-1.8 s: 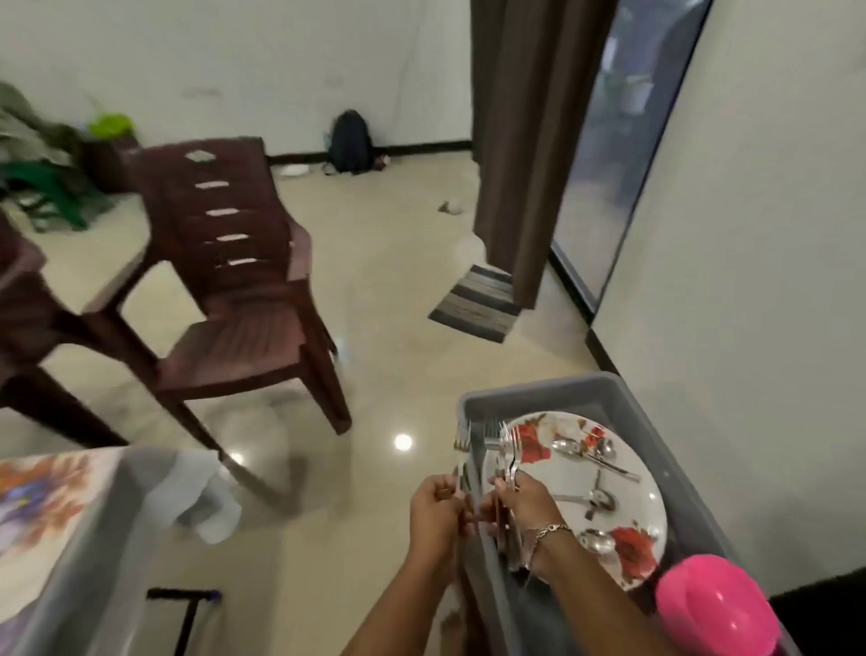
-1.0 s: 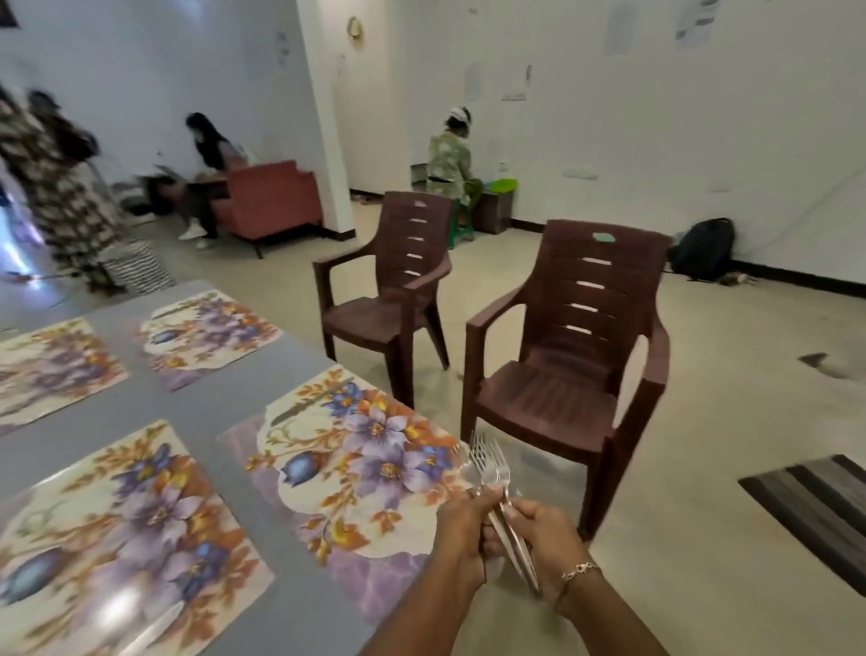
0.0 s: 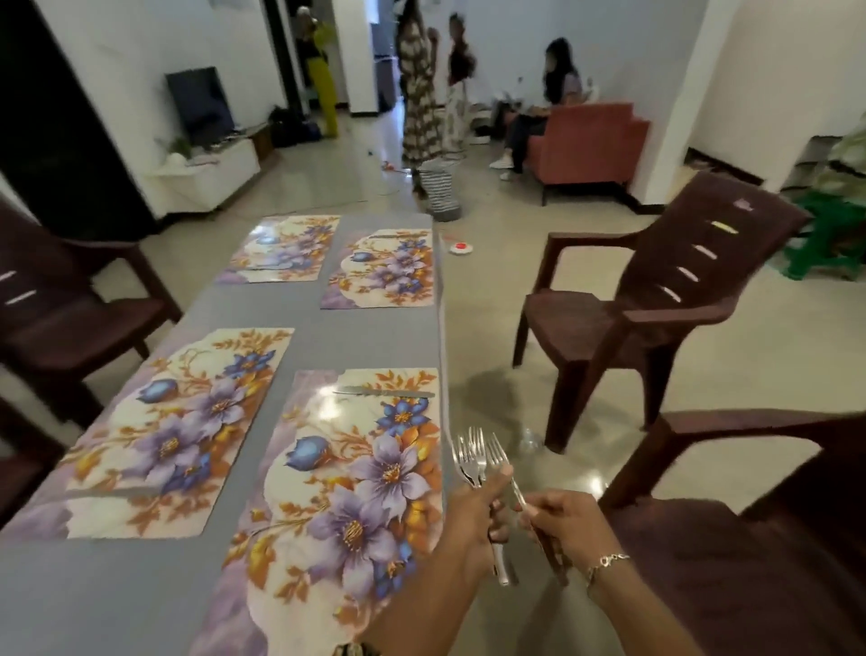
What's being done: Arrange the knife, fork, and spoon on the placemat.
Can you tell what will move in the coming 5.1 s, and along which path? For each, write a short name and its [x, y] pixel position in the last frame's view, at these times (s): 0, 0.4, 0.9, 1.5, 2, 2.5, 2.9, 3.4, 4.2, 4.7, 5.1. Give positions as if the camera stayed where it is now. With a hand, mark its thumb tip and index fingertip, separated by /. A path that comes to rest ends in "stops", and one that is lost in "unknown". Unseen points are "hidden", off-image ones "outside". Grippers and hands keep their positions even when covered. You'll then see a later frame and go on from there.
steel fork: [525, 507] [478, 436] [409, 434] [363, 594] [357, 636] [352, 642] [353, 646] [305, 645] [305, 645] hidden hidden
steel fork: hidden hidden hidden hidden hidden hidden hidden hidden [409, 311] [392, 291] [386, 299]
steel fork: [484, 500] [440, 438] [381, 449] outside outside outside outside outside [401, 343] [371, 315] [361, 311]
left hand: [512, 473]/[504, 488] [457, 416]/[453, 422] [384, 419]/[387, 427] outside outside outside outside [319, 631]/[310, 610] [405, 330]/[402, 325] [372, 308]/[373, 303] [361, 303]/[361, 298]
right hand: [520, 510]/[511, 510] [479, 441]/[475, 437] [413, 434]/[412, 432] [372, 585]/[375, 577] [363, 637]/[363, 631] [343, 631]/[321, 633] [361, 650]/outside [341, 595]/[339, 597] [419, 321]/[424, 318] [404, 298]/[410, 288] [395, 304]/[399, 292]

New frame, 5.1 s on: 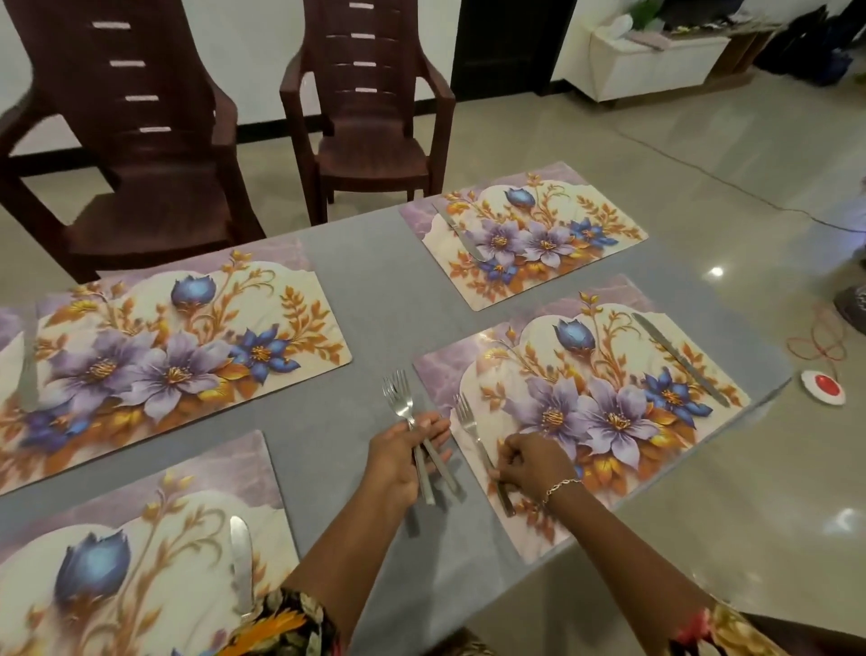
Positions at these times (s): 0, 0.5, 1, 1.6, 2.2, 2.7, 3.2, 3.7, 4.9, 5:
steel fork: hidden hidden hidden [807, 348] outside [863, 203] [779, 143] [633, 101] [526, 157] [542, 170]
steel fork: [415, 440] [418, 430] [489, 425] [784, 345] [850, 290] [826, 221] [754, 164] [628, 112] [574, 157] [592, 164]
left hand: [432, 428]/[441, 422] [435, 416]/[442, 409] [501, 396]/[511, 392] [804, 340]/[813, 336] outside/[852, 271] [835, 212]/[822, 206] [760, 157]/[747, 152] [628, 104]/[623, 99] [568, 154]/[563, 154] [589, 165]/[586, 163]
right hand: [494, 467]/[509, 469] [481, 470]/[462, 422] [523, 426]/[526, 425] [808, 370]/[827, 371] outside outside [784, 152]/[790, 144] [636, 104]/[639, 98] [525, 149]/[532, 139] [540, 160]/[546, 151]

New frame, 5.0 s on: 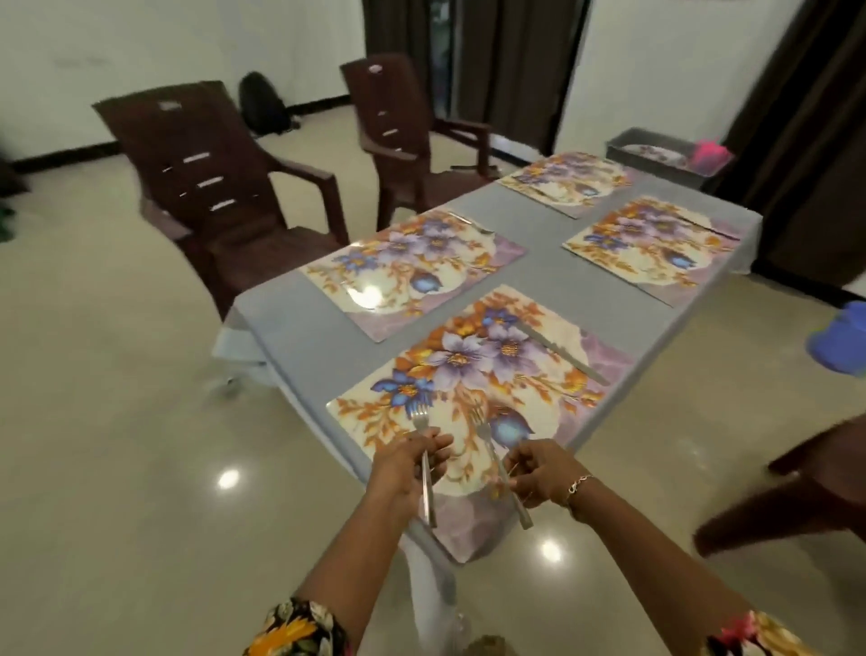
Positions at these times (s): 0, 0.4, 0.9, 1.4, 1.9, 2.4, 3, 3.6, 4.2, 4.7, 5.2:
steel fork: [499, 464] [412, 462] [408, 475] [409, 482] [392, 464] [392, 464] hidden hidden hidden hidden hidden
steel fork: [425, 464] [347, 473] [341, 486] [348, 499] [450, 430] [662, 355] [685, 266] [653, 276] [654, 275] [650, 261] hidden
left hand: [437, 439]/[443, 435] [352, 454]/[359, 447] [344, 465]/[352, 458] [352, 475]/[360, 470] [442, 415]/[453, 408] [643, 348]/[651, 344] [633, 261]/[639, 265] [612, 252]/[615, 255] [618, 255]/[617, 258] [659, 228]/[668, 223] [776, 193]/[779, 196]
right hand: [510, 488]/[509, 476] [436, 483]/[427, 473] [411, 481]/[409, 465] [419, 504]/[383, 458] [463, 435]/[461, 437] [652, 381]/[665, 373] [683, 288]/[690, 280] [653, 286]/[649, 285] [648, 289]/[621, 273] [688, 255]/[677, 244] [805, 211]/[797, 206]

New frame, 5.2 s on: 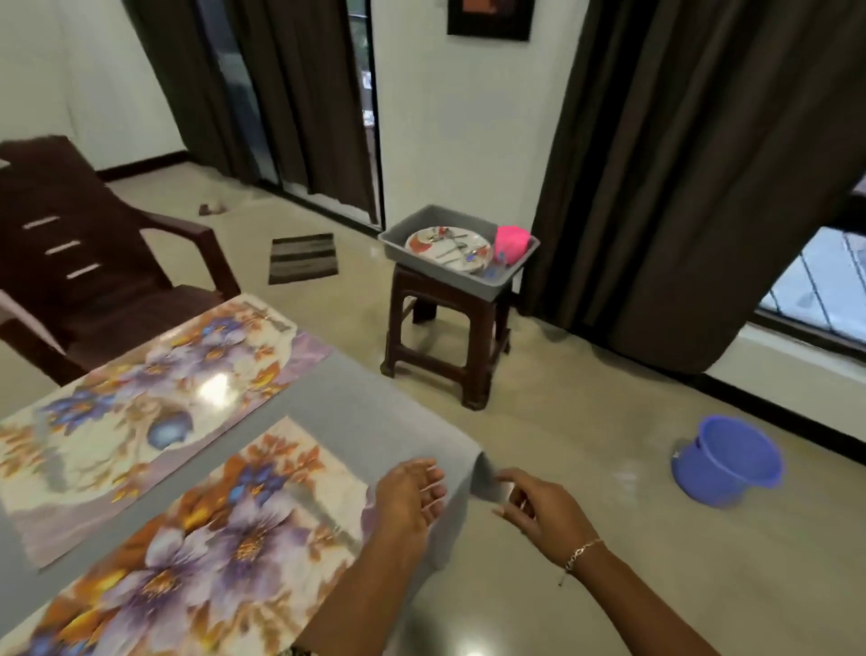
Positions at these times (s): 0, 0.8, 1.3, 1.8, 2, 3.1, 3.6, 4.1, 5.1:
bunch of steel spoons: [451, 248] [451, 248] [451, 248] [451, 248] [451, 248] [443, 237] [441, 236] [440, 235] [430, 205]
left hand: [434, 460]/[442, 464] [500, 262]/[507, 257] [481, 225]/[484, 224] [453, 239]/[450, 241] [460, 256]/[458, 255] [447, 233]/[441, 238] unknown
right hand: [489, 499]/[487, 470] [538, 277]/[533, 270] [508, 221]/[503, 218] [481, 221]/[476, 220] [477, 225]/[472, 225] [474, 227]/[474, 228] [474, 230]/[474, 232] [476, 231]/[476, 233] [458, 200]/[455, 197]

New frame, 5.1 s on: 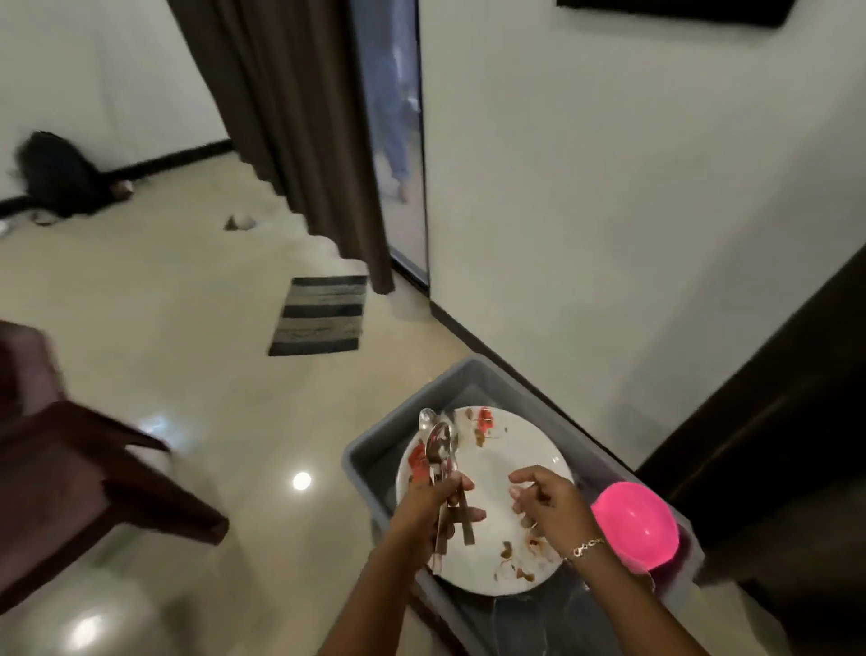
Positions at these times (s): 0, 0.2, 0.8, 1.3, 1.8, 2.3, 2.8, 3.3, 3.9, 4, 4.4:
bunch of steel spoons: [442, 476] [339, 542] outside outside outside hidden hidden hidden hidden hidden hidden
left hand: [456, 475]/[469, 487] [364, 535]/[382, 554] outside outside outside unknown
right hand: [513, 491]/[506, 484] [423, 522]/[416, 532] outside outside outside outside unknown

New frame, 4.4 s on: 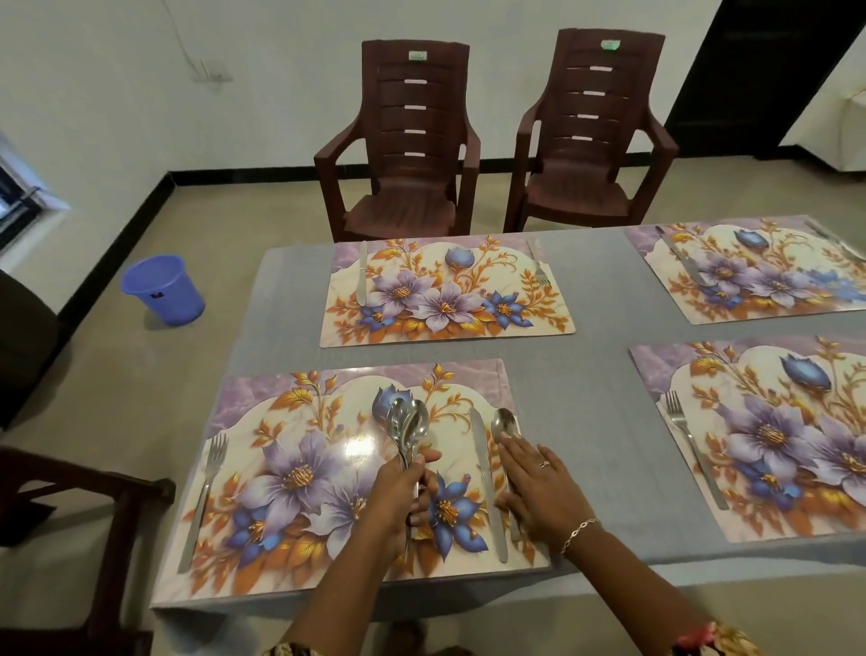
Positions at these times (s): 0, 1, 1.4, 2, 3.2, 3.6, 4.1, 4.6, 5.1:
bunch of steel spoons: [407, 453] [520, 457] [673, 447] [801, 389] outside outside outside outside outside
steel spoon: [513, 460] [531, 462] [539, 462] hidden hidden hidden hidden hidden hidden
left hand: [421, 454]/[441, 458] [541, 456]/[556, 447] [698, 451]/[721, 446] [831, 388]/[852, 388] outside outside outside outside outside
right hand: [488, 478]/[496, 457] [567, 453]/[561, 450] [688, 465]/[691, 460] outside outside outside outside outside outside

